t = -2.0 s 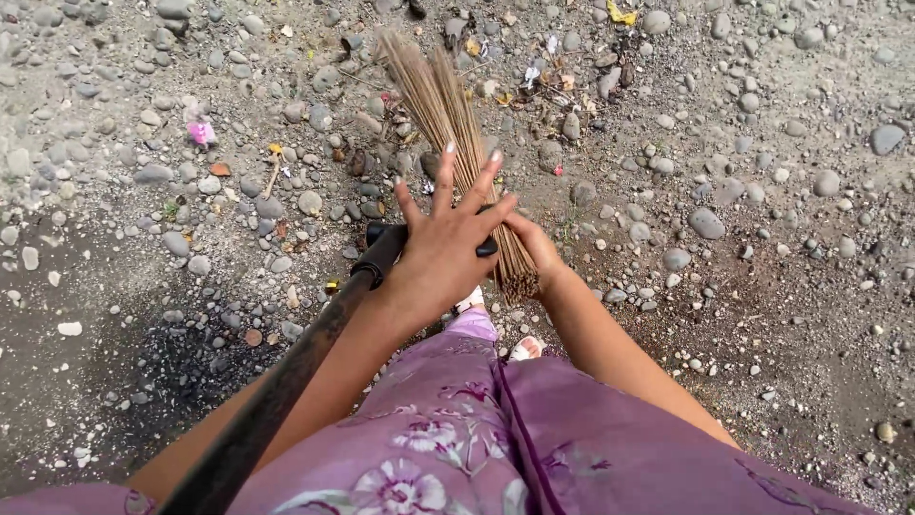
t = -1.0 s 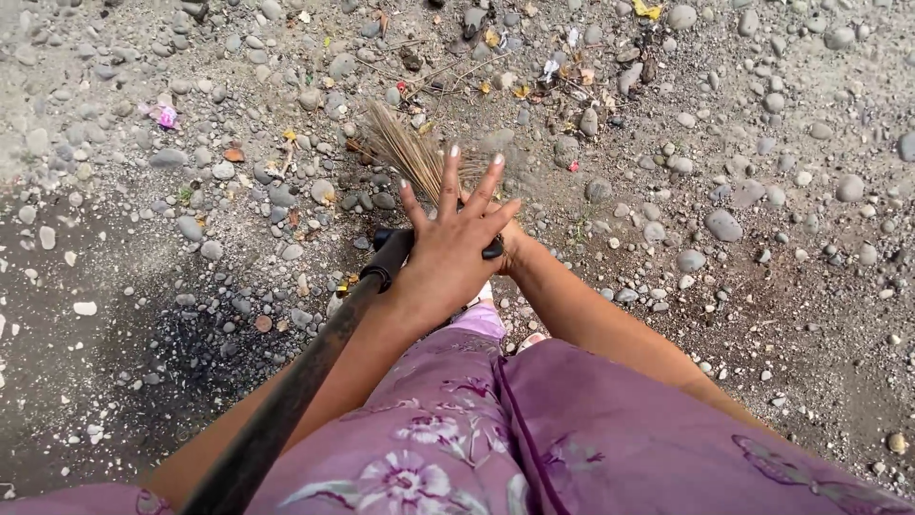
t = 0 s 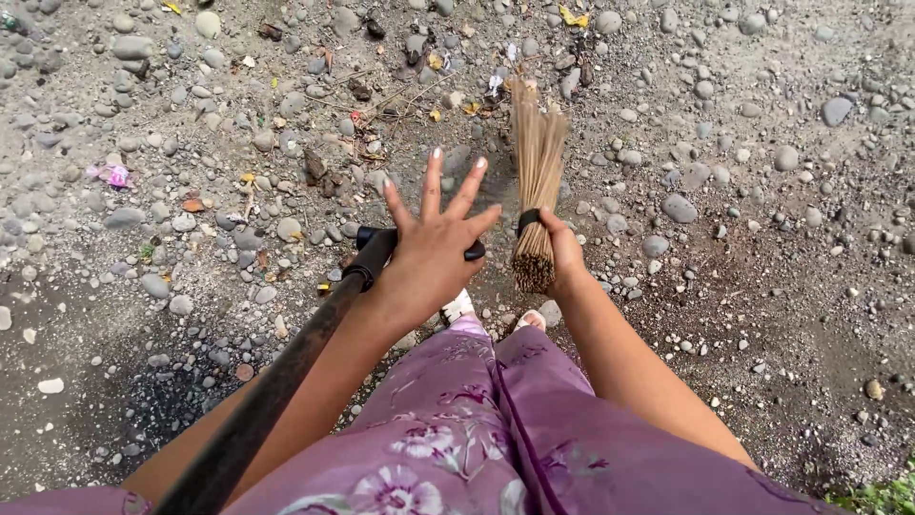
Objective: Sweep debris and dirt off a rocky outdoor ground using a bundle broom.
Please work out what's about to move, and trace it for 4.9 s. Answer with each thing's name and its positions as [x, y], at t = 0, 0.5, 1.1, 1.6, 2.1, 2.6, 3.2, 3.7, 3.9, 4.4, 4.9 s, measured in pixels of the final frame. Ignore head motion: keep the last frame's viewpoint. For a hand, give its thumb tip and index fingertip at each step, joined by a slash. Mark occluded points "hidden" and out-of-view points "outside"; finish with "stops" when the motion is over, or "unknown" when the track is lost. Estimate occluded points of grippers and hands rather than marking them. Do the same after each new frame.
straw bundle broom: [536, 186] [441, 174] [609, 152] [650, 126] [560, 58] [540, 55] [654, 54] [569, 36] [683, 11] outside [563, 0]
black pole with T-shaped handle: [283, 375] [355, 351] [485, 262] [508, 268] [519, 275] [519, 269] [516, 246] [508, 233] [500, 195] [461, 118] [425, 103]
left hand: [477, 263]/[496, 212] [546, 250]/[561, 201] [669, 190]/[676, 146] [665, 155]/[651, 111] [642, 139]/[630, 89] [638, 123]/[626, 75] [659, 103]/[646, 48] [650, 96]/[641, 40] [652, 66]/[651, 9] [625, 20]/outside outside
right hand: [538, 208]/[518, 221] [529, 189]/[499, 197] [628, 165]/[603, 175] [642, 125]/[624, 141] [571, 108]/[548, 109] [580, 85]/[548, 100] [667, 74]/[642, 96] [632, 44]/[614, 73] [705, 23]/[669, 54] outside/[580, 30] [577, 10]/[540, 26]

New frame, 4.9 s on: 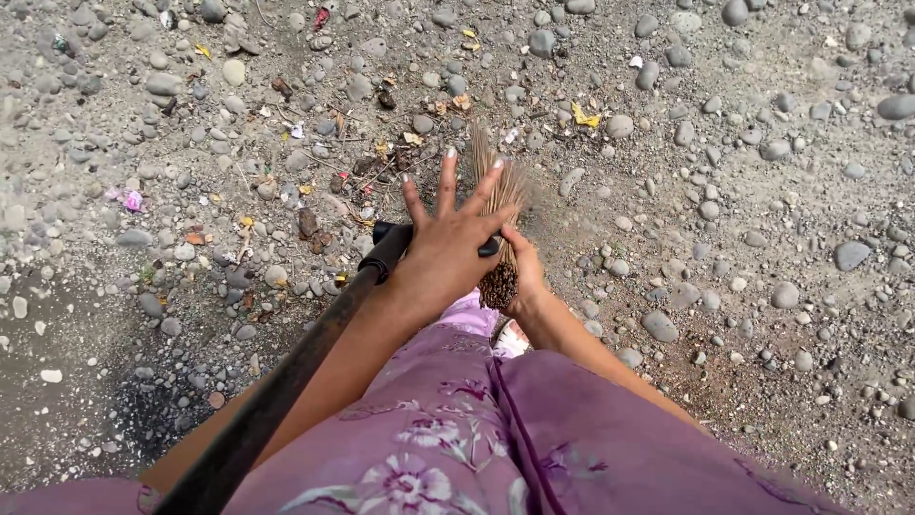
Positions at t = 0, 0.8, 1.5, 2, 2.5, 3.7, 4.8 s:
straw bundle broom: [497, 207] [407, 162] [439, 134] [694, 111] [607, 10] outside outside
black pole with T-shaped handle: [286, 372] [274, 341] [310, 293] [405, 222] [503, 134] outside outside
left hand: [495, 261]/[509, 213] [474, 227]/[483, 181] [499, 190]/[517, 141] [584, 109]/[596, 55] [683, 31]/outside outside outside
right hand: [507, 222]/[474, 224] [469, 182]/[458, 195] [508, 148]/[489, 159] [689, 94]/[670, 109] [668, 31]/[640, 64] outside outside

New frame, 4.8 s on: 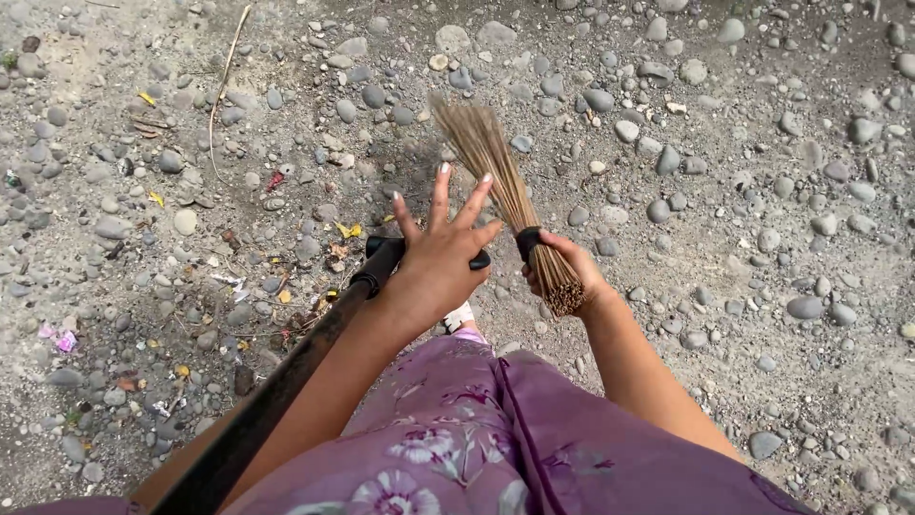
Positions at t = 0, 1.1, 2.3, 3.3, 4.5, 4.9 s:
straw bundle broom: [509, 200] [660, 151] [736, 77] [844, 121] outside outside
black pole with T-shaped handle: [286, 379] [497, 281] [612, 125] [605, 144] [511, 4] outside
left hand: [486, 275]/[496, 228] [660, 135]/[647, 104] [790, 93]/[811, 58] [765, 73]/[774, 37] outside outside
right hand: [547, 231]/[530, 250] [653, 144]/[638, 157] [779, 113]/[747, 131] [854, 105]/[820, 117] outside outside

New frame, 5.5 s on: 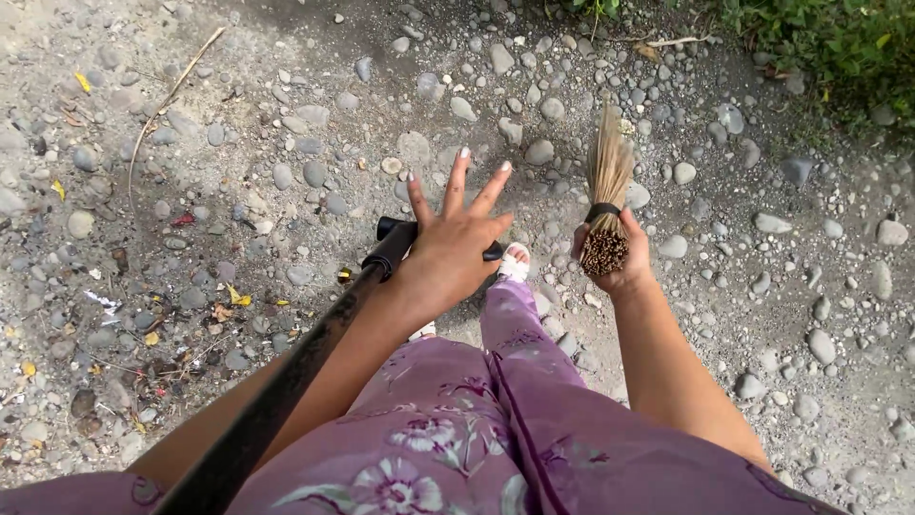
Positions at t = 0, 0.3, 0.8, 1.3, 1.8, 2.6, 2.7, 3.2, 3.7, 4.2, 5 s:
straw bundle broom: [608, 193] [569, 197] [657, 122] [524, 124] [643, 91] outside outside outside outside outside outside
black pole with T-shaped handle: [293, 369] [395, 334] [449, 269] [460, 255] [425, 182] [410, 86] [433, 62] outside outside outside outside
left hand: [506, 264]/[507, 223] [571, 221]/[573, 175] [618, 163]/[619, 124] [621, 142]/[618, 95] [569, 58]/[559, 16] outside outside outside outside outside outside
right hand: [622, 207]/[587, 213] [563, 191]/[532, 190] [671, 138]/[650, 150] [583, 130]/[564, 149] [646, 72]/[629, 87] outside outside outside outside outside outside

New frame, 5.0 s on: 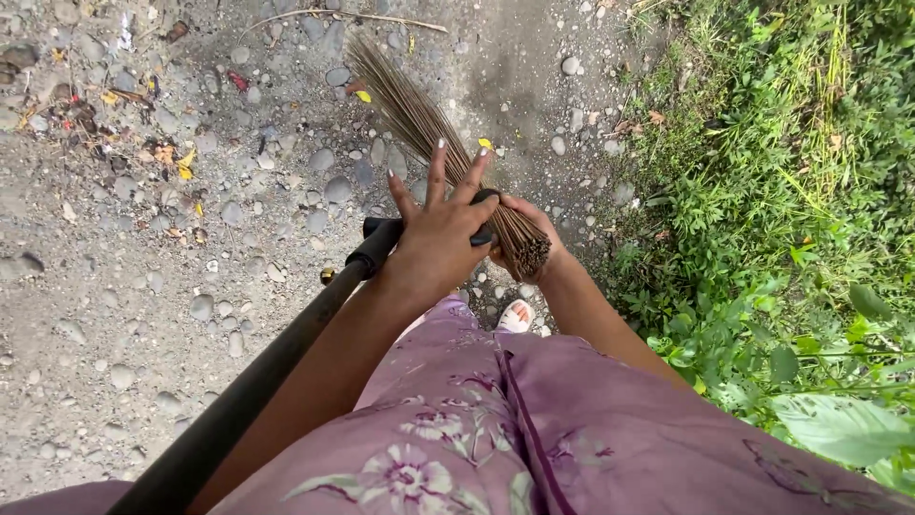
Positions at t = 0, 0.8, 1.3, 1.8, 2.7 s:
straw bundle broom: [450, 154] [580, 140] [634, 150] [710, 79] [662, 81]
black pole with T-shaped handle: [272, 369] [457, 323] [478, 308] [493, 298] [517, 290]
left hand: [491, 253]/[496, 203] [637, 172]/[631, 129] [621, 144]/[613, 101] [630, 130]/[627, 87] [649, 125]/[640, 87]
right hand: [510, 200]/[485, 206] [613, 168]/[585, 177] [647, 136]/[633, 134] [709, 79]/[683, 93] [683, 72]/[663, 86]

